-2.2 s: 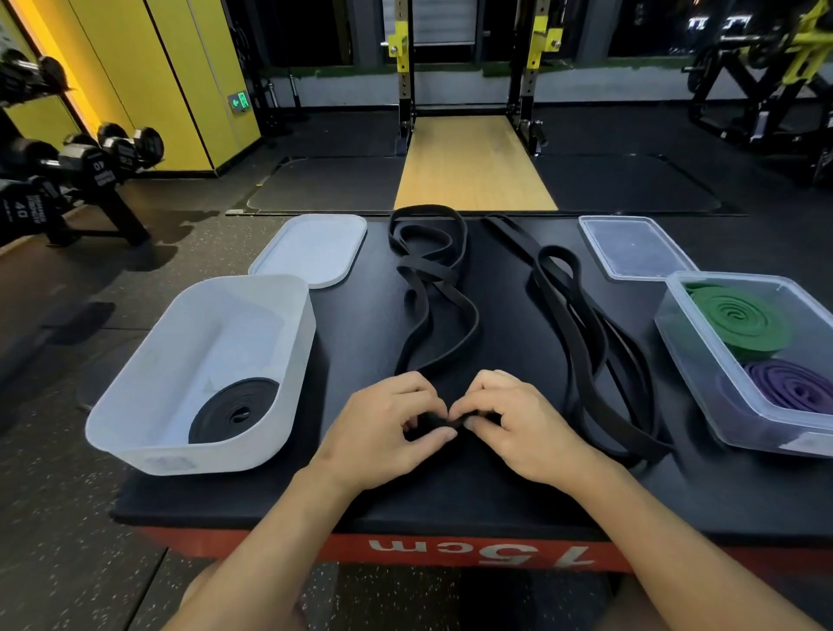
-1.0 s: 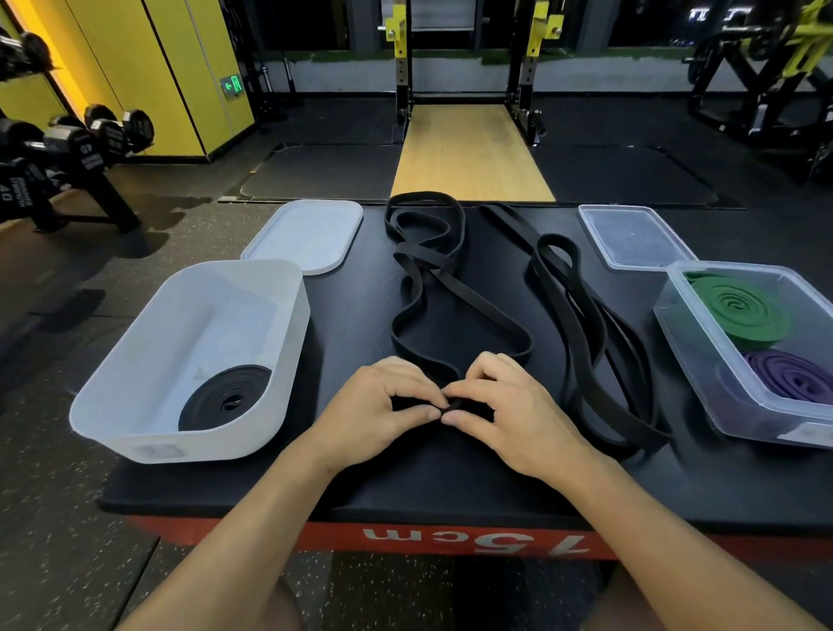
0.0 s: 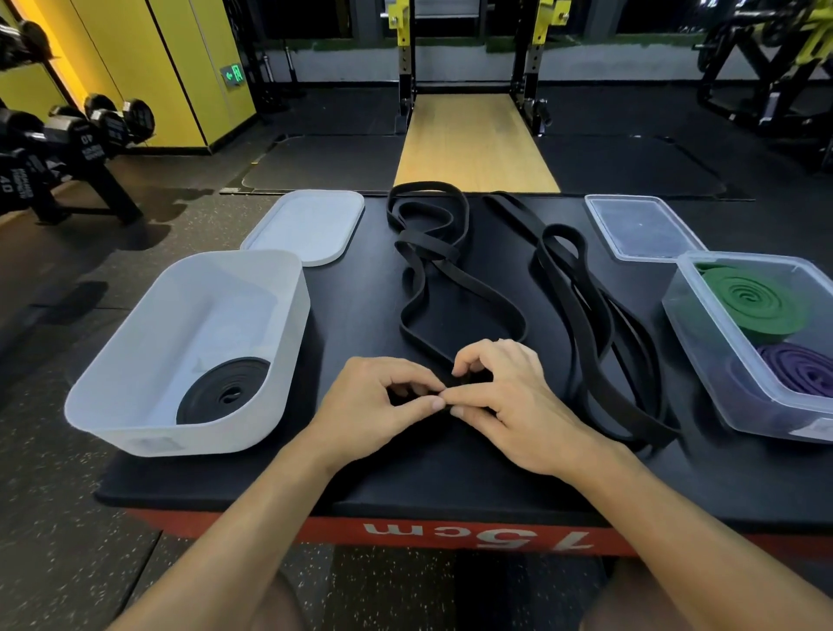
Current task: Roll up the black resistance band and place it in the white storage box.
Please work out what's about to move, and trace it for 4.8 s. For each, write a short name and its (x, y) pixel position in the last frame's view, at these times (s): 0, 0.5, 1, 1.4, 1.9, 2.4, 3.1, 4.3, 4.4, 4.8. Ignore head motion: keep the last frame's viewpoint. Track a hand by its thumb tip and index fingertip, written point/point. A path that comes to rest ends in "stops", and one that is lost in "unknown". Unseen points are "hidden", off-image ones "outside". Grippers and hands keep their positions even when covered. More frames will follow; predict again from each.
black resistance band: (442, 265) (445, 265) (448, 270) (446, 269) (448, 271) (437, 276) (448, 274) (446, 273) (445, 274) (444, 283)
left hand: (438, 399)/(447, 389) (434, 395)/(443, 395) (446, 429)/(444, 399) (442, 423)/(443, 411) (437, 418)/(449, 377) (416, 418)/(461, 372) (431, 409)/(454, 400) (440, 406)/(438, 397) (439, 403)/(441, 401) (444, 408)/(448, 404)
right hand: (454, 406)/(433, 399) (456, 400)/(455, 387) (461, 402)/(451, 389) (460, 403)/(453, 393) (455, 411)/(454, 399) (443, 430)/(458, 398) (437, 432)/(460, 402) (463, 416)/(442, 383) (460, 417)/(443, 387) (452, 427)/(447, 395)

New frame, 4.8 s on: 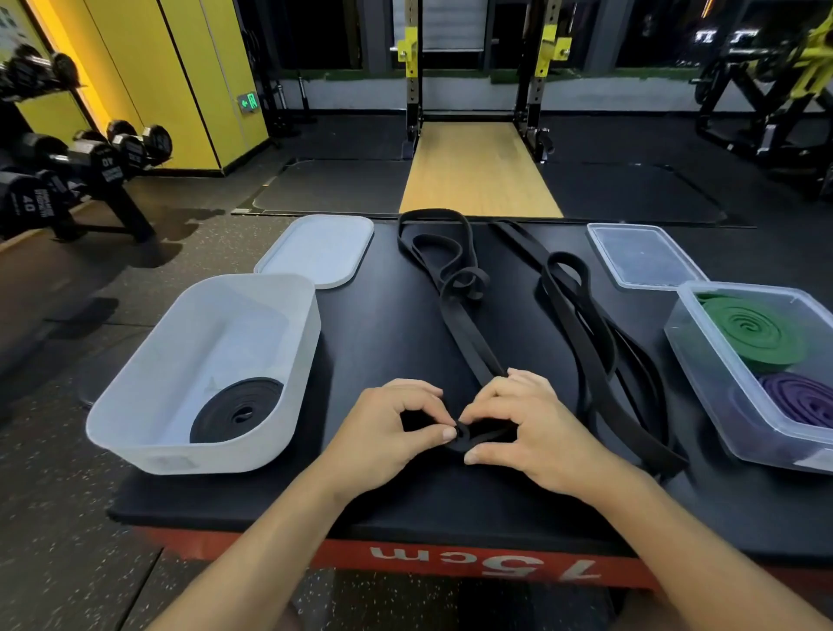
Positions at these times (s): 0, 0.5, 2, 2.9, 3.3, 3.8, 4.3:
left hand: (452, 432)/(456, 428) (453, 426)/(448, 414) (438, 420)/(443, 414) (443, 427)/(410, 403) (441, 424)/(424, 408) (443, 425)/(412, 402) (423, 420)/(424, 407)
right hand: (459, 451)/(455, 419) (444, 459)/(437, 399) (458, 441)/(441, 408) (444, 444)/(422, 405) (457, 433)/(432, 399) (444, 450)/(426, 413) (398, 447)/(446, 423)

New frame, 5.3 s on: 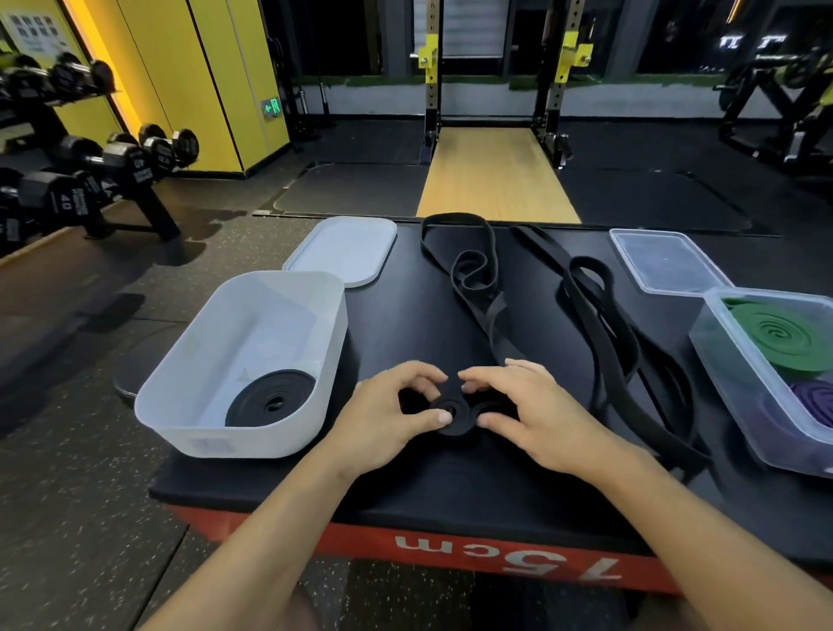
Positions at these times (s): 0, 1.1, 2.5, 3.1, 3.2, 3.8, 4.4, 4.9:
black resistance band: (489, 316) (486, 320) (479, 324) (476, 328) (473, 331) (474, 331) (439, 322) (443, 322)
left hand: (449, 413)/(445, 377) (454, 422)/(454, 395) (457, 434)/(452, 413) (454, 432)/(460, 416) (454, 433)/(460, 416) (454, 433)/(459, 419) (451, 436)/(461, 432) (451, 439)/(456, 431)
right hand: (478, 415)/(458, 373) (480, 425)/(466, 389) (482, 448)/(447, 381) (432, 455)/(451, 413) (463, 445)/(456, 405) (507, 430)/(501, 427) (486, 418)/(474, 410) (485, 437)/(472, 419)

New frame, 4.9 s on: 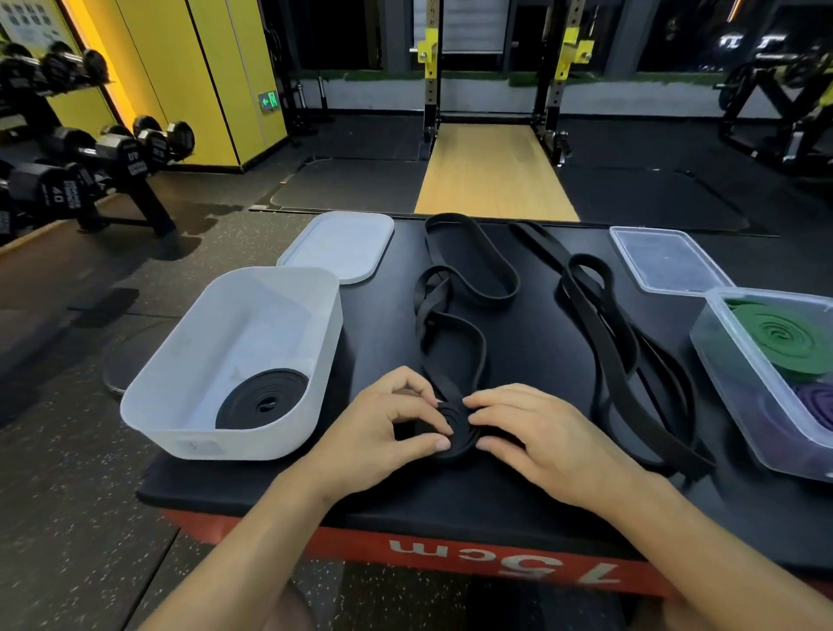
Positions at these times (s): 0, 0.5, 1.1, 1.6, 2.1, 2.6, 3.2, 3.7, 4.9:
black resistance band: (440, 320) (439, 319) (442, 327) (460, 326) (464, 325) (454, 337) (454, 335) (456, 335) (464, 341)
left hand: (447, 440)/(452, 432) (444, 442)/(428, 327) (435, 413)/(435, 408) (424, 411)/(437, 408) (421, 410)/(443, 410) (436, 458)/(445, 406) (436, 461)/(450, 351) (438, 458)/(434, 386) (440, 421)/(437, 398)
right hand: (481, 439)/(469, 420) (469, 440)/(427, 402) (447, 453)/(450, 407) (465, 426)/(466, 413) (470, 409)/(457, 402) (468, 458)/(463, 424) (457, 447)/(429, 389) (452, 446)/(431, 403) (466, 450)/(449, 371)

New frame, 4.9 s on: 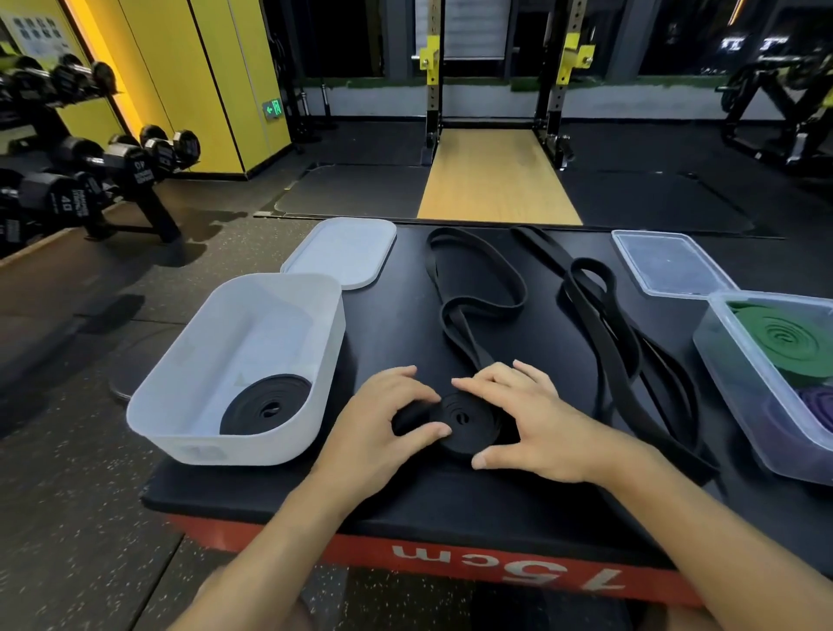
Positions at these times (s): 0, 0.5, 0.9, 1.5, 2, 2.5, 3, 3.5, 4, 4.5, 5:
black resistance band: (466, 346) (478, 347) (484, 349) (492, 342) (498, 346) (498, 352) (493, 348) (458, 404) (459, 410) stops
right hand: (468, 455)/(451, 376) (413, 468)/(466, 416) (481, 442)/(463, 396) (462, 462)/(465, 395) (418, 460)/(474, 419) (485, 431)/(470, 392) (482, 441)/(447, 382) (447, 456)/(491, 449) (524, 443)/(500, 393) (561, 362)/(516, 349) (556, 423)/(537, 404)

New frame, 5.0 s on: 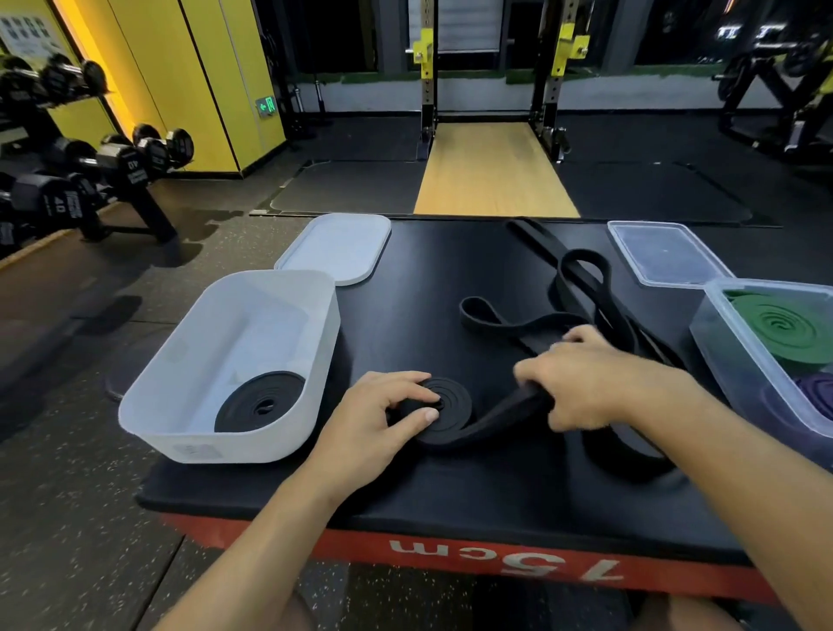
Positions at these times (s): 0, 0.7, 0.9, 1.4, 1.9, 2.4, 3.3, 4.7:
left hand: (430, 412)/(440, 398) (431, 411)/(439, 397) (431, 412)/(439, 397) (432, 411)/(438, 397) (431, 410)/(438, 397) (431, 410)/(440, 396) (427, 411)/(441, 393) (461, 466)/(442, 385)
right hand: (552, 414)/(533, 396) (511, 327)/(550, 362) (470, 345)/(524, 320) (496, 338)/(488, 332) (487, 364)/(464, 361) (454, 478)/(465, 435) (470, 434)/(449, 367) (481, 429)/(439, 363)

